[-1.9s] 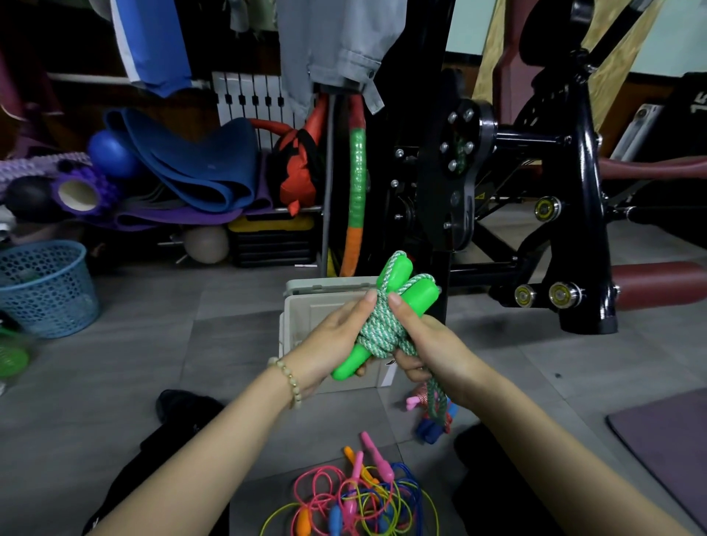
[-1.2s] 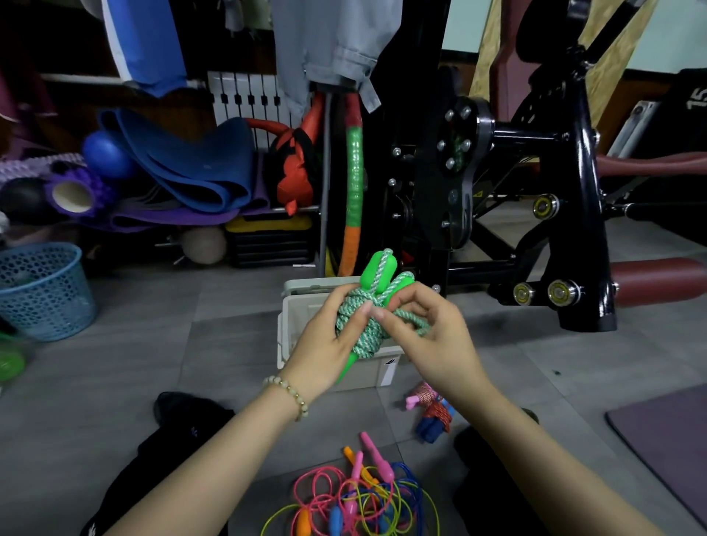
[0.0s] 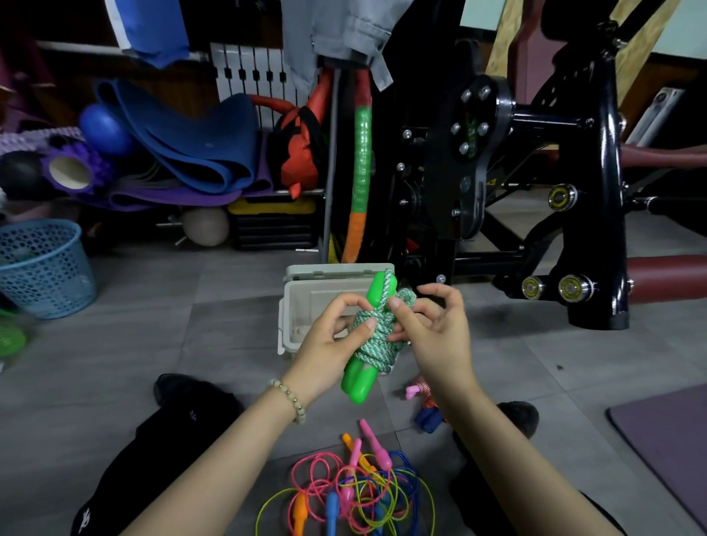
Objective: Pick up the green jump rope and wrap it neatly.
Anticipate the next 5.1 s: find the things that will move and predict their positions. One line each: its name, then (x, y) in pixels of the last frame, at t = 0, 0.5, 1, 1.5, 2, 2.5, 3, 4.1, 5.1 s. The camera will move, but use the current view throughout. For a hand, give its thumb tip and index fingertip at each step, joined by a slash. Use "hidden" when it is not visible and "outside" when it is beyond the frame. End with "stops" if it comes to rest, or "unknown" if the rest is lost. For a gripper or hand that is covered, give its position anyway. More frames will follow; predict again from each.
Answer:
green jump rope with green-white braided cord: (374, 335) (377, 342) (382, 361) (367, 362) (362, 373) (360, 382) (365, 387) (373, 341) (378, 346)
left hand: (376, 319)/(375, 311) (374, 321)/(375, 314) (384, 338)/(383, 332) (373, 335)/(375, 334) (368, 343)/(366, 350) (375, 361)/(374, 349) (374, 365)/(376, 365) (375, 320)/(392, 327) (385, 321)/(391, 328)
right hand: (394, 300)/(411, 288) (382, 321)/(387, 313) (387, 332)/(405, 316) (381, 332)/(376, 327) (376, 350)/(372, 340) (381, 365)/(378, 354) (384, 370)/(386, 353) (381, 329)/(389, 340) (411, 329)/(399, 339)

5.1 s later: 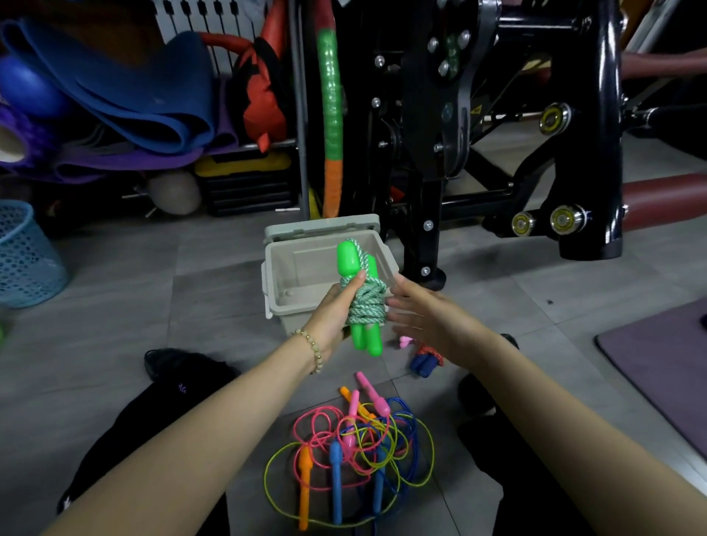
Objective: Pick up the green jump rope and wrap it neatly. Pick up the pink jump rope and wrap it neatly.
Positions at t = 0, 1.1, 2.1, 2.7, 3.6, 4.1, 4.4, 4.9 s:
green jump rope with green-white braided cord: (365, 300) (461, 349) (456, 360) stops
pink jump rope with pink plastic cord: (341, 431) (341, 431) (341, 431) (373, 394) (373, 267) (388, 261) (332, 178) (358, 271)
left hand: (366, 272)/(375, 280) (424, 334)/(414, 319) (378, 367)/(365, 363) (381, 350)/(383, 347) (375, 260)/(348, 277) (409, 265)/(419, 271) (351, 140)/(370, 142) (383, 255)/(381, 230)
right hand: (394, 278)/(383, 291) (460, 341)/(456, 354) (407, 363)/(408, 356) (386, 361)/(381, 364) (430, 325)/(426, 336) (428, 194)/(415, 205) (379, 332)/(366, 337) (406, 202)/(397, 210)

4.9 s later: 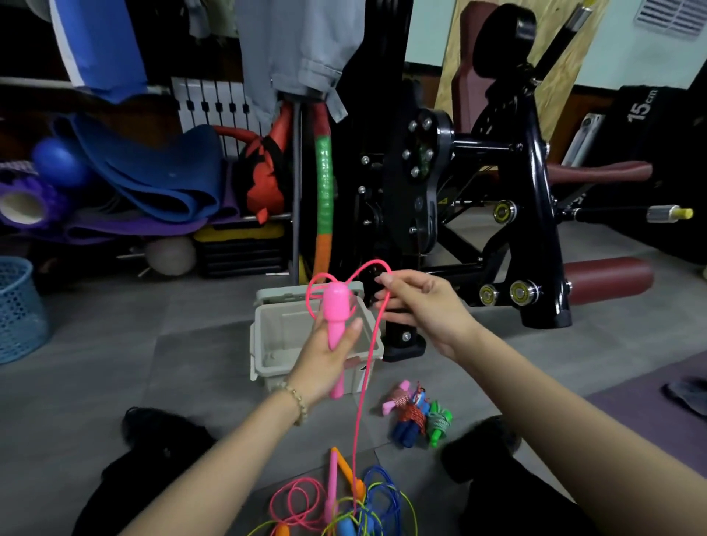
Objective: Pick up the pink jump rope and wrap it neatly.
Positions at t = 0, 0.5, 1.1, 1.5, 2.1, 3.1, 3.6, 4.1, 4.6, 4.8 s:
pink jump rope with pink plastic cord: (345, 329) (338, 300) (369, 324) (341, 287) (335, 307) (307, 257) (322, 325) (313, 284) (323, 297) (308, 254)
left hand: (365, 316)/(364, 296) (361, 281)/(363, 280) (383, 335)/(392, 334) (360, 252)/(364, 252) (362, 288)/(370, 287) (340, 212)/(347, 211) (355, 325)/(359, 317) (338, 250)/(345, 258) (358, 278)/(362, 280) (334, 209)/(340, 211)
right hand: (383, 275)/(376, 281) (374, 317)/(352, 333) (391, 257)/(383, 265) (360, 356)/(348, 360) (373, 301)/(365, 300) (335, 341)/(326, 342) (361, 253)/(350, 258) (356, 335)/(348, 339) (372, 293)/(346, 306) (348, 373)/(338, 383)

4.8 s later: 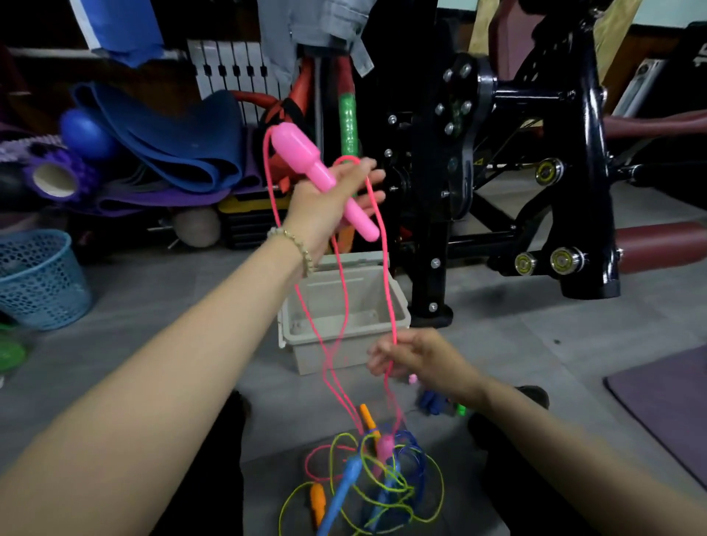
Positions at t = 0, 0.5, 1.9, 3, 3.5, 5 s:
pink jump rope with pink plastic cord: (340, 216) (355, 315) (388, 359) (391, 339) (391, 336) (406, 302)
left hand: (366, 167)/(372, 169) (381, 298)/(394, 292) (408, 365)/(422, 360) (419, 358)/(420, 345) (419, 355)/(418, 353) (421, 326)/(417, 339)
right hand: (380, 343)/(369, 353) (410, 223)/(380, 243) (395, 277)/(391, 295) (381, 316)/(389, 277) (379, 312)/(389, 274) (404, 268)/(420, 225)

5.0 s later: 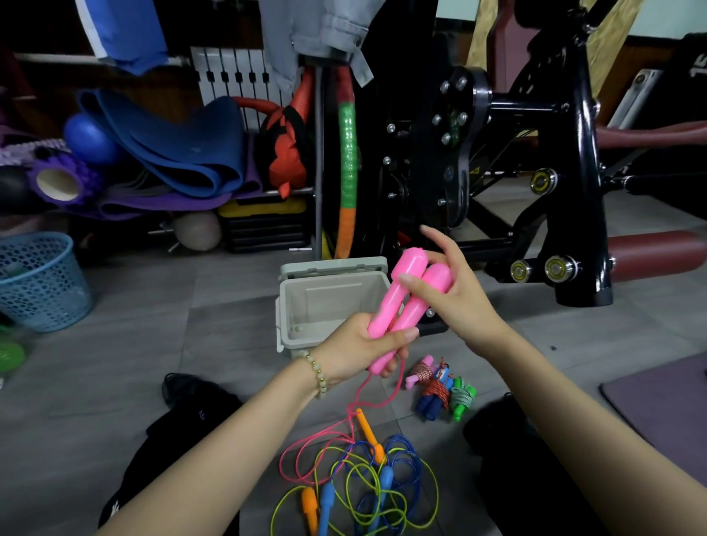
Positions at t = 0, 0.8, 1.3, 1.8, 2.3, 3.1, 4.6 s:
pink jump rope with pink plastic cord: (400, 309) (348, 259) (373, 253) (413, 297) (431, 308) (361, 272) (376, 292)
left hand: (415, 333)/(411, 345) (365, 264)/(360, 272) (381, 265)/(381, 281) (418, 304)/(378, 316) (431, 309)/(398, 315) (355, 252)/(365, 302) (390, 290)/(370, 303)
right hand: (398, 276)/(415, 234) (394, 308)/(396, 309) (400, 238)/(416, 238) (382, 270)/(425, 275) (368, 277)/(409, 297) (365, 302)/(351, 290) (385, 285)/(411, 274)

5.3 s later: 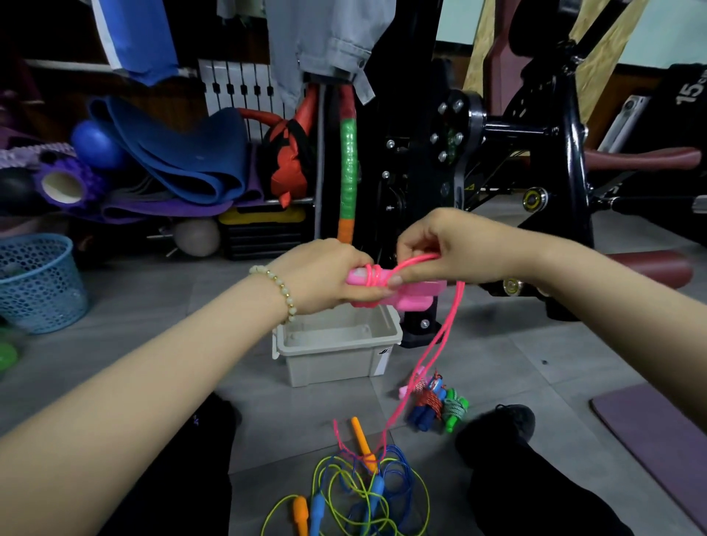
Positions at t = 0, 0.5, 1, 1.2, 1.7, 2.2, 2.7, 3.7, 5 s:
pink jump rope with pink plastic cord: (389, 285) (390, 285) (363, 270) (362, 273) (338, 272) (358, 311) (367, 330) (378, 320) (358, 305)
left hand: (394, 291)/(355, 292) (393, 276)/(363, 302) (352, 246)/(358, 300) (354, 252)/(355, 297) (325, 249)/(336, 270) (362, 298)/(361, 308) (373, 351)/(359, 335) (383, 321)/(365, 319) (376, 309)/(357, 324)
right hand: (386, 282)/(415, 279) (393, 246)/(382, 261) (380, 266)/(377, 276) (361, 270)/(369, 289) (356, 302)/(357, 312) (364, 296)/(379, 303) (373, 327)/(367, 321) (356, 287)/(391, 296) (369, 284)/(379, 261)

